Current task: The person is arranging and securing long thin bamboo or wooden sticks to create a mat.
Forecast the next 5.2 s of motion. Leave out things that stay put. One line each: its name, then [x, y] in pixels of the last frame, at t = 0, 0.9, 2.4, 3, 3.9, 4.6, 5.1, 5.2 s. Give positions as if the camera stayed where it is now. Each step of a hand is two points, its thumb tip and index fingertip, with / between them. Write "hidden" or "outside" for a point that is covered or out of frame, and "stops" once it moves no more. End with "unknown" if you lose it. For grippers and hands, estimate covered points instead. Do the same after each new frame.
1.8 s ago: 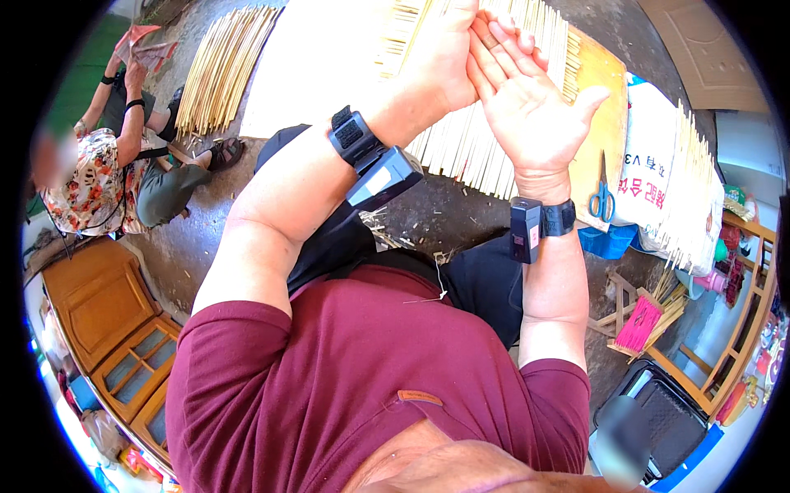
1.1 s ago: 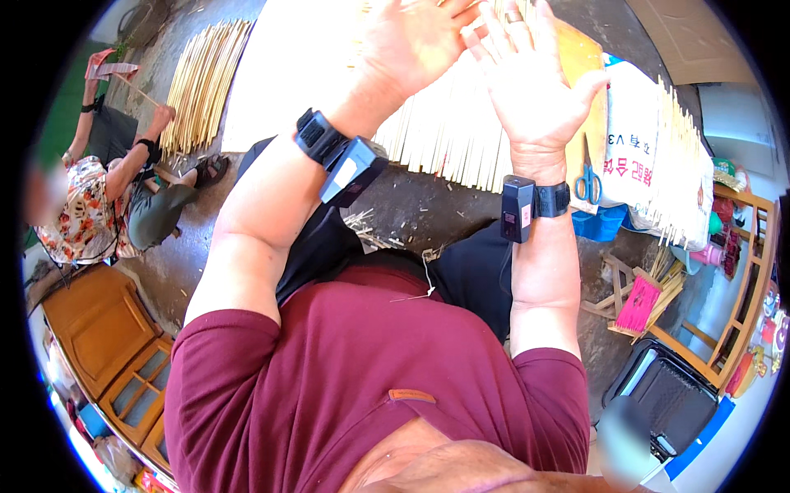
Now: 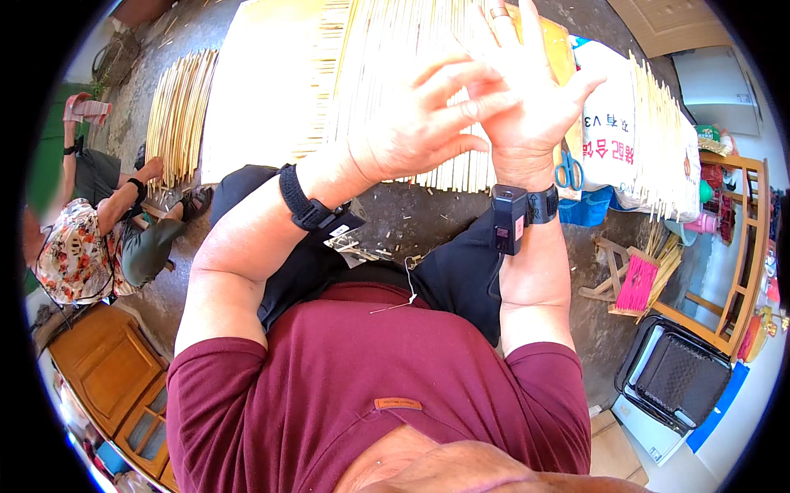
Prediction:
left hand: [482, 135]/[512, 94] [483, 124]/[485, 104] [484, 114]/[492, 107] [480, 125]/[500, 115] [471, 100]/[461, 86] stops
right hand: [608, 77]/outside [592, 78]/outside [593, 81]/outside unknown

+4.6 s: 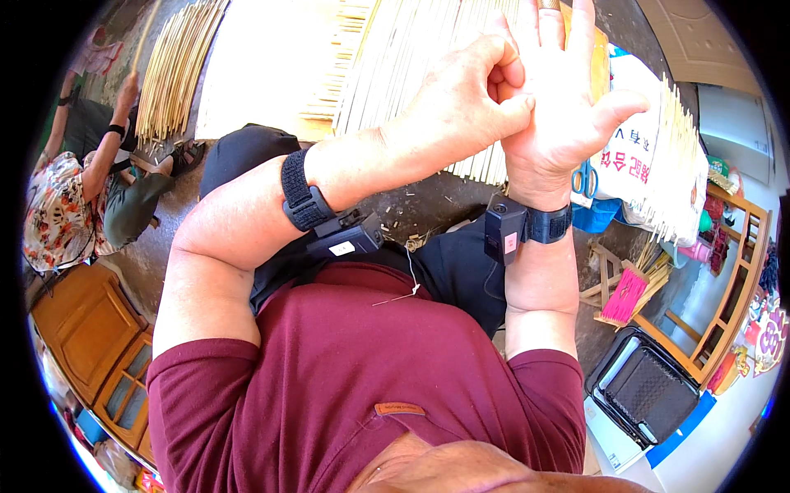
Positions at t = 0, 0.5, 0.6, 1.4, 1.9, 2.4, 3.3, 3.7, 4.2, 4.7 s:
left hand: [525, 101]/[513, 83] [526, 101]/[516, 83] [524, 97]/[515, 82] [516, 123]/[552, 122] [506, 117]/[543, 67] [512, 126]/[524, 119] [511, 106]/[532, 98] [502, 94]/[514, 92] [500, 67]/[509, 40] [531, 142]/[519, 128]

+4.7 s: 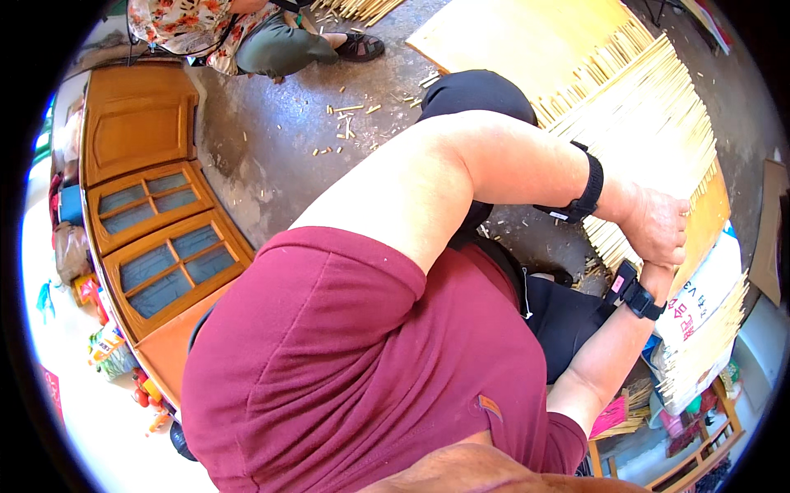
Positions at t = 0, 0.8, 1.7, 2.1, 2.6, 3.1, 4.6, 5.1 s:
left hand: [663, 258]/[662, 243] [654, 245]/[671, 226] [712, 256]/[728, 215] [737, 277]/[764, 215] [745, 188]/[752, 195] [723, 258]/[756, 251] [658, 199]/[688, 181] [564, 173]/[602, 162]
right hand: [699, 237]/[691, 209] [707, 235]/[689, 193] [722, 242]/[707, 179] [732, 248]/[720, 185] [724, 196]/[703, 160] [729, 190]/[713, 142] [734, 241]/[738, 234] [611, 230]/[631, 215]

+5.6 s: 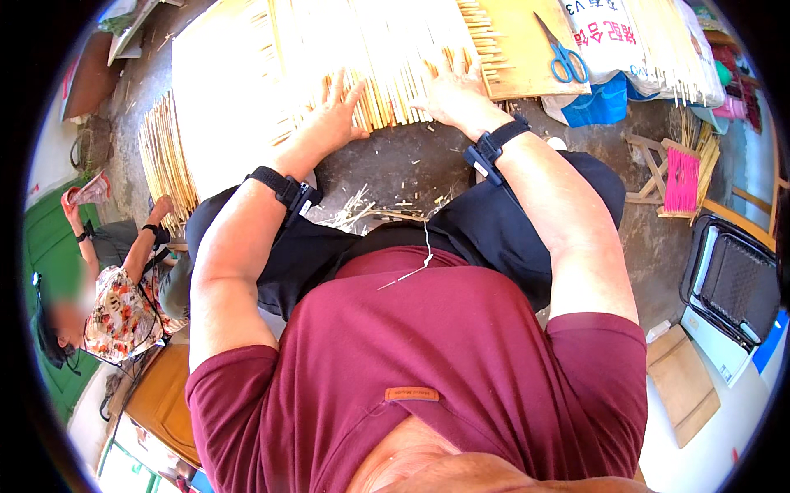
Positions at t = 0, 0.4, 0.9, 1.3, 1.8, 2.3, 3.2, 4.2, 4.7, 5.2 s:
mat of strung-together bamboo sticks: [377, 31] [374, 33] [374, 11] [387, 17] [388, 24] [362, 29] [362, 33] [384, 36] stops
left hand: [361, 134]/[364, 77] [356, 123]/[364, 76] [392, 67]/[358, 43] stops

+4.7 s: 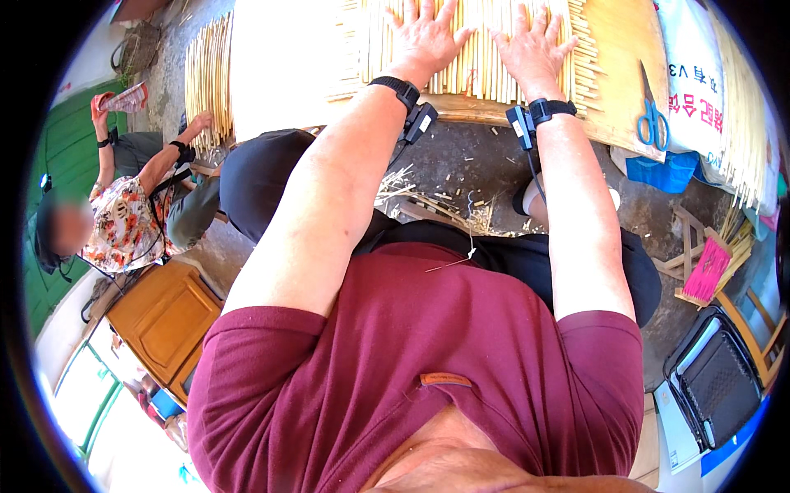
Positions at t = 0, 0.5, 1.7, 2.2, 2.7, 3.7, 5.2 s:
mat of strung-together bamboo sticks: [475, 15] [472, 18] outside outside outside outside outside
right hand: [493, 29]/[526, 4] [494, 31]/[526, 5] [493, 43]/[520, 14] [494, 42]/[523, 16] [497, 44]/[524, 18] [477, 31]/[491, 4] unknown

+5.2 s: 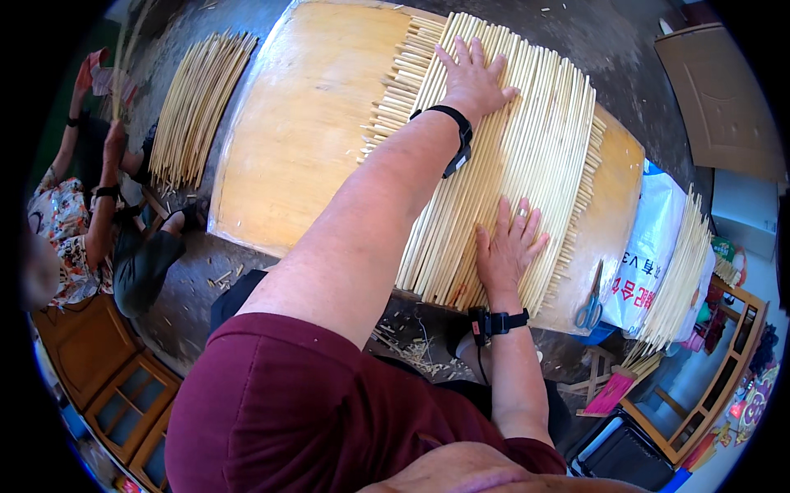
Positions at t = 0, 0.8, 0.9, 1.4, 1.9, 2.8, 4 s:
mat of strung-together bamboo sticks: [506, 154] [490, 167] [493, 158] [498, 165] [505, 160] [498, 168] [582, 187]
left hand: [515, 85]/[500, 50] [510, 83]/[498, 46] [522, 96]/[521, 56] [488, 207]/[489, 172] [481, 196]/[485, 164] [481, 192]/[486, 160] [569, 276]/[564, 249]

